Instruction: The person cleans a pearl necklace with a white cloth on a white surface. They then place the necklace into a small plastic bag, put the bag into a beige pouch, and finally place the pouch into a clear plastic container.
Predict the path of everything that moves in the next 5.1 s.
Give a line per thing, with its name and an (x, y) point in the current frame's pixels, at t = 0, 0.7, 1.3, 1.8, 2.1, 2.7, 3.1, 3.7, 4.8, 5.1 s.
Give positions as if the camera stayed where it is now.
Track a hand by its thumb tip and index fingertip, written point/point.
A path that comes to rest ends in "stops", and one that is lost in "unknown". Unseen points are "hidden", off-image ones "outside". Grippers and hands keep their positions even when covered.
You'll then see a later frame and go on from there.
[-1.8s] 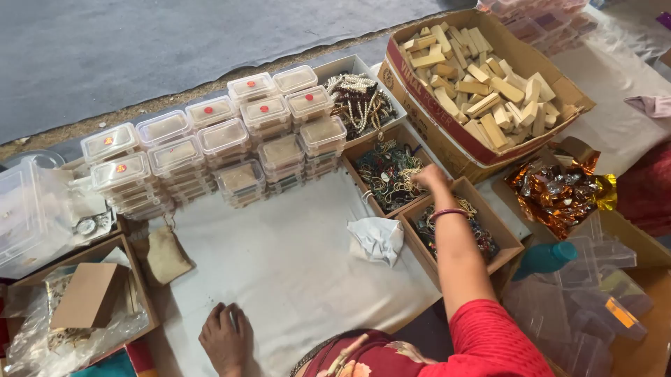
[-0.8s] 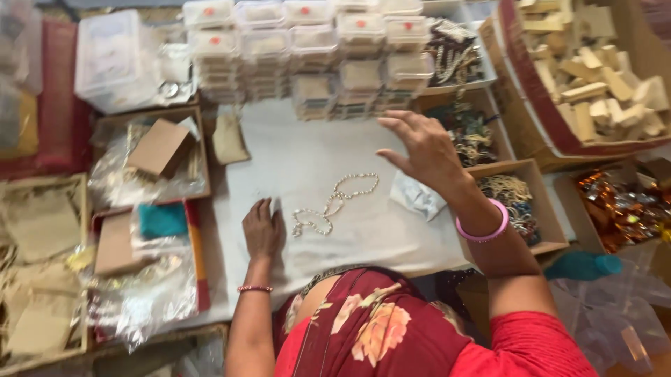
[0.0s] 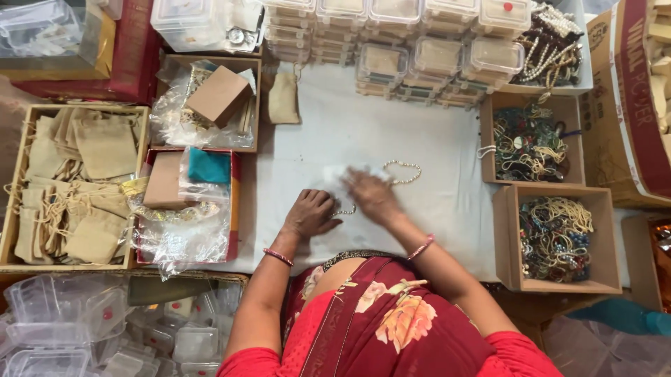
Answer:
pearl necklace: (386, 180) (358, 189) (365, 182) (369, 179) (358, 181) (379, 183) (361, 184) (357, 183) (377, 179) (389, 179)
white cloth: (342, 178) (407, 155) (433, 161) (339, 168) (410, 160) (361, 189) (421, 160) (405, 167) (442, 157) (343, 182)
left hand: (339, 222)/(331, 206) (315, 193)/(308, 184) (309, 191)/(303, 172) (315, 196)/(311, 181) (313, 194)/(312, 175) (310, 194)/(305, 182) (314, 194)/(304, 179) (308, 194)/(301, 174) (311, 189)/(304, 183) (309, 188)/(301, 186)
right hand: (356, 186)/(348, 172) (408, 169)/(408, 157) (432, 177)/(441, 163) (329, 204)/(323, 179) (401, 185)/(405, 163) (377, 202)/(366, 188) (425, 177)/(427, 167) (415, 182)/(412, 168) (442, 171)/(442, 160) (367, 198)/(348, 185)

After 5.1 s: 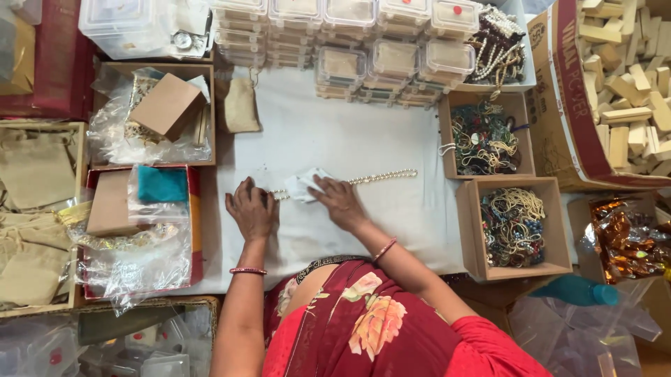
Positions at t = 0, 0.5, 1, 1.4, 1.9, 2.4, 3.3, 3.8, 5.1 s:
pearl necklace: (351, 182) (344, 182) (336, 185) (337, 184) (330, 189) (353, 183) (343, 184) (338, 183) (336, 183)
white cloth: (306, 184) (407, 151) (367, 168) (363, 152) (390, 161) (305, 186) (319, 184) (362, 153) (357, 174)
left hand: (271, 194)/(262, 192) (270, 195)/(271, 193) (266, 193)/(263, 193) (265, 195)/(259, 186) (263, 201)/(256, 183) (269, 196)/(262, 184) (266, 193)/(253, 180) stops
right hand: (332, 199)/(311, 187) (411, 167)/(407, 153) (387, 185)/(373, 170) (373, 169)/(366, 160) (405, 181)/(394, 164) (333, 197)/(311, 185) (345, 195)/(325, 180) (373, 172)/(366, 159) (377, 189)/(361, 176)

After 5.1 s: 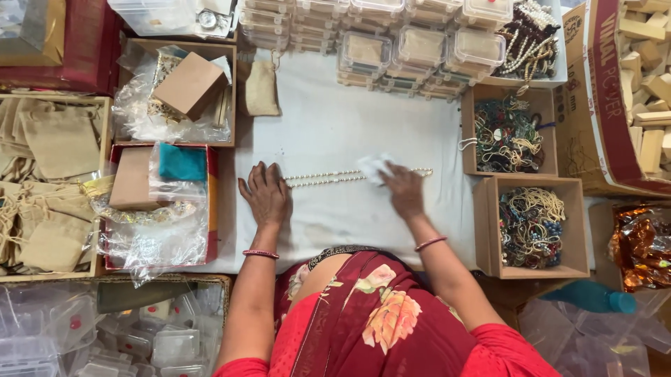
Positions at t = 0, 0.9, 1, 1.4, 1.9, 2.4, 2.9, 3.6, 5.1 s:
pearl necklace: (354, 176) (369, 179) (363, 174) (364, 157) (362, 170) (358, 171) (363, 173) (362, 174) (351, 185)
white cloth: (376, 168) (419, 145) (423, 147) (318, 163) (432, 141) (347, 157) (393, 132) (427, 146) (366, 173)
left hand: (282, 180)/(272, 166) (318, 192)/(315, 185) (298, 186)/(297, 181) (294, 185)/(289, 181) (295, 186)/(290, 180) (294, 186)/(288, 182) (295, 184)/(288, 178) (296, 185)/(292, 179) (305, 191)/(289, 191)
right hand: (395, 184)/(380, 170) (429, 170)/(421, 148) (432, 167)/(423, 151) (343, 182)/(321, 166) (436, 163)/(433, 146) (349, 180)/(343, 162) (400, 154)/(395, 139) (436, 164)/(429, 148) (385, 185)/(374, 176)

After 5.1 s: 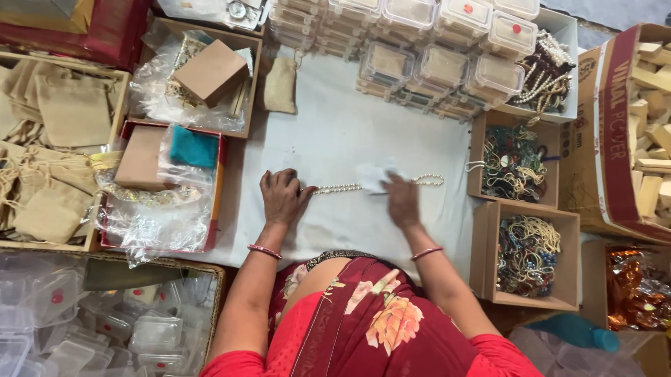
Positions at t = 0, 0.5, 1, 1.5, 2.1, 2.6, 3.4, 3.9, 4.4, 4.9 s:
pearl necklace: (362, 186) (374, 183) (372, 183) (376, 182) (374, 180) (340, 190) (360, 181) (359, 174) (361, 176) (349, 174)
white cloth: (377, 177) (348, 163) (437, 166) (323, 176) (430, 143) (442, 146) (442, 146) (450, 122) (299, 148) (388, 149)
left hand: (315, 188)/(298, 186) (309, 188)/(304, 182) (306, 181)/(298, 179) (305, 184)/(295, 174) (305, 174)/(299, 172) (303, 168)/(307, 170) (286, 175)/(289, 166) (295, 177)/(291, 165) (290, 180)/(285, 166) (291, 177)/(289, 158)
right hand: (393, 190)/(383, 181) (359, 182)/(346, 167) (439, 189)/(432, 168) (341, 196)/(322, 180) (435, 156)/(434, 144) (338, 182)/(338, 175) (437, 176)/(433, 171) (439, 145)/(451, 127) (302, 178)/(300, 162) (395, 175)/(391, 161)

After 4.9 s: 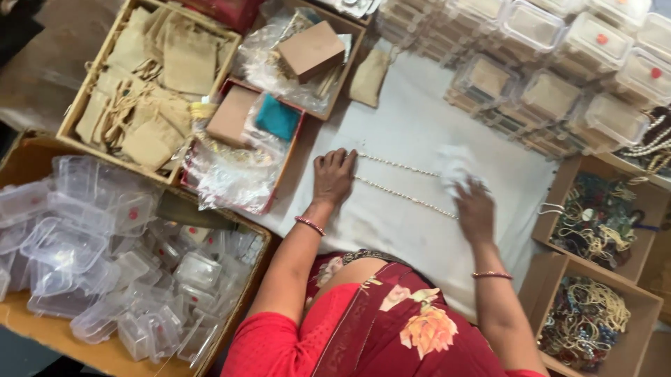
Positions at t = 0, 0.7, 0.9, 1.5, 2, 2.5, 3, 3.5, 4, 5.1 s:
pearl necklace: (409, 183) (418, 194) (415, 183) (427, 193) (423, 195) (420, 198) (428, 195) (430, 196) (440, 201) (415, 188)
white cloth: (457, 170) (365, 152) (457, 170) (374, 162) (490, 191) (421, 178) (462, 163) (481, 183) (389, 168) (482, 180)
left hand: (350, 170)/(354, 151) (351, 163)/(349, 158) (356, 164)/(353, 161) (356, 176)/(358, 158) (359, 174)/(362, 156) (354, 178)/(357, 157) (361, 177)/(361, 156) (358, 180)/(360, 159) (358, 182)/(360, 159) (350, 166)/(351, 150)
right hand: (456, 198)/(455, 183) (376, 189)/(374, 172) (452, 204)/(459, 190) (373, 203)/(373, 182) (487, 219)/(487, 203) (431, 210)/(424, 191) (446, 199)/(445, 179) (479, 220)/(476, 200) (400, 200)/(388, 180) (488, 217)/(483, 196)

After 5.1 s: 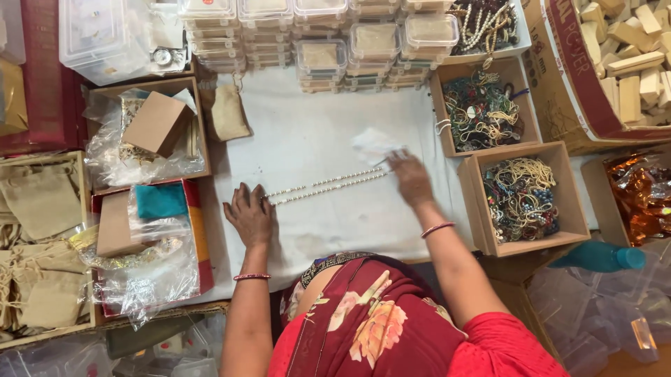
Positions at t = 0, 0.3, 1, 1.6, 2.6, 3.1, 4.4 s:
white cloth: (376, 146) (344, 134) (387, 137) (342, 158) (399, 140) (308, 177) (329, 147)
right hand: (404, 170)/(389, 156) (365, 163)/(353, 151) (405, 167)/(393, 152) (373, 178)/(357, 163) (414, 167)/(405, 150) (340, 189)/(325, 180) (346, 167)/(337, 159)

